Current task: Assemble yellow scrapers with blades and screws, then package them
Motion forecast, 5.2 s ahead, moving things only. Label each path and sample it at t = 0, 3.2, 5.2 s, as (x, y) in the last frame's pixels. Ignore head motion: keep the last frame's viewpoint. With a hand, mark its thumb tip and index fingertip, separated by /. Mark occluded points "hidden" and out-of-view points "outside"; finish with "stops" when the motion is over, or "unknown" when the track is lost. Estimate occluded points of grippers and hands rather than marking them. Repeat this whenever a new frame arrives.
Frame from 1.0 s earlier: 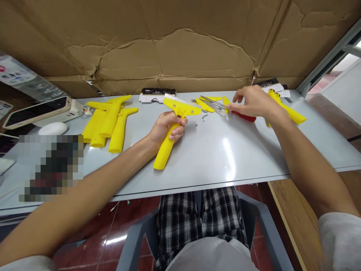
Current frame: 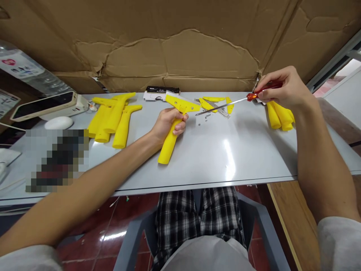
red-handled screwdriver: (248, 98) (239, 90) (239, 89)
right hand: (256, 97)/(256, 91) (247, 84)/(258, 66) (246, 86)/(261, 72)

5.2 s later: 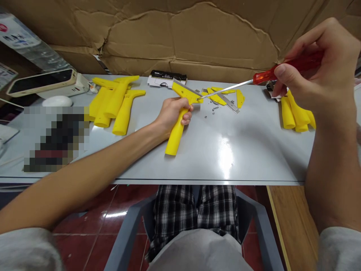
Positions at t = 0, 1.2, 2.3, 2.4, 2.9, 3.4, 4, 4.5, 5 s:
right hand: (268, 76)/(290, 59) (264, 81)/(288, 59) (262, 83)/(284, 61) (263, 82)/(286, 59) (265, 80)/(282, 60) (257, 84)/(284, 62) (264, 73)/(284, 61) (261, 82)/(280, 65) (261, 78)/(276, 71)

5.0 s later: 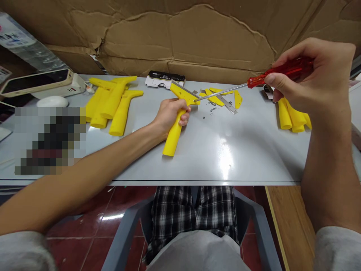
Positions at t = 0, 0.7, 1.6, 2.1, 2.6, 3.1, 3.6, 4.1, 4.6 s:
yellow scraper with blade: (179, 117) (180, 118) (180, 114) (182, 116) (189, 108) (182, 115) (180, 118) (185, 122) (187, 124)
red-handled screwdriver: (254, 82) (250, 84) (256, 75) (232, 95) (229, 95) (225, 91) stops
left hand: (188, 109)/(184, 103) (191, 109)/(185, 103) (191, 105)/(184, 100) (188, 101)/(185, 98) (197, 99)/(186, 89) (192, 103)/(191, 100) (197, 108)/(195, 108) (204, 111)/(202, 113) (201, 116)/(203, 112)
right hand: (258, 80)/(272, 73) (259, 95)/(271, 76) (259, 79)/(273, 69) (235, 100)/(240, 98) (236, 103)/(236, 101) (221, 112)/(218, 112) (213, 114)/(209, 116) (214, 116)/(211, 117) (209, 107)/(211, 109)

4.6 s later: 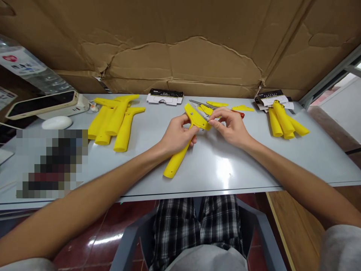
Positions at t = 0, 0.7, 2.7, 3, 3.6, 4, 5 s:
yellow scraper with blade: (188, 137) (189, 138) (177, 122) (179, 127) (181, 130) (184, 139) (194, 130)
left hand: (200, 129)/(202, 125) (202, 129)/(201, 124) (195, 117)/(188, 115) (197, 123)/(192, 123) (200, 129)/(195, 128) (198, 143)/(199, 139) (193, 137)/(207, 130)
right hand: (207, 120)/(209, 122) (200, 125)/(207, 120) (215, 117)/(210, 117) (217, 117)/(214, 119) (219, 118)/(216, 119) (210, 126)/(207, 121) (212, 118)/(212, 117)

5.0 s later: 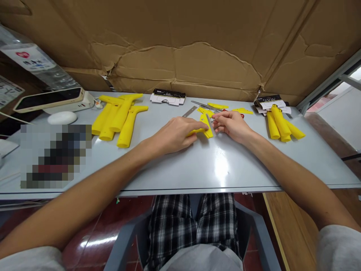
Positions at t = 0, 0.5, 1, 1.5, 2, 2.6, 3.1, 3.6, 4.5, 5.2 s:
yellow scraper with blade: (195, 129) (190, 123) (197, 130) (197, 132) (200, 138) (198, 138) (125, 128) (47, 132) (202, 128) (202, 132)
left hand: (194, 136)/(207, 131) (199, 116)/(200, 106) (204, 123)/(205, 117) (210, 126)/(207, 121) (213, 130)/(209, 127) (210, 129)/(208, 124) (141, 114)/(131, 104) (74, 121)/(44, 111) (210, 118)/(207, 113) (211, 123)/(208, 117)
right hand: (212, 119)/(212, 118) (217, 114)/(216, 114) (215, 113)/(216, 113) (218, 110)/(215, 110) (212, 119)/(208, 118) (211, 119)/(207, 119) (217, 114)/(214, 115) (218, 112)/(216, 112) (223, 108)/(220, 107) (219, 110)/(215, 111)

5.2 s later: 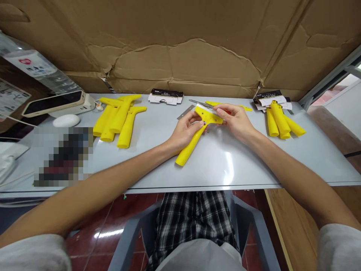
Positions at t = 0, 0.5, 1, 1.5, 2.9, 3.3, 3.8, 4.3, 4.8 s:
yellow scraper with blade: (199, 132) (198, 134) (199, 136) (199, 137) (199, 138) (194, 133) (191, 133) (189, 132) (187, 130)
red-handled screwdriver: (221, 108) (221, 108) (221, 108) (221, 108) (221, 108) (221, 108) (221, 111) (222, 110) (228, 100)
left hand: (207, 123)/(205, 116) (208, 125)/(207, 119) (209, 127)/(208, 122) (209, 127)/(209, 121) (212, 129)/(210, 125) (203, 123)/(201, 119) (205, 126)/(198, 117) (203, 124)/(196, 117) (199, 121)/(192, 114)
right hand: (214, 110)/(212, 110) (211, 114)/(209, 113) (204, 119)/(203, 116) (205, 118)/(204, 116) (206, 118)/(210, 119) (233, 95)/(237, 103) (234, 105)/(236, 109) (228, 112)/(229, 109) (238, 100)/(236, 97)

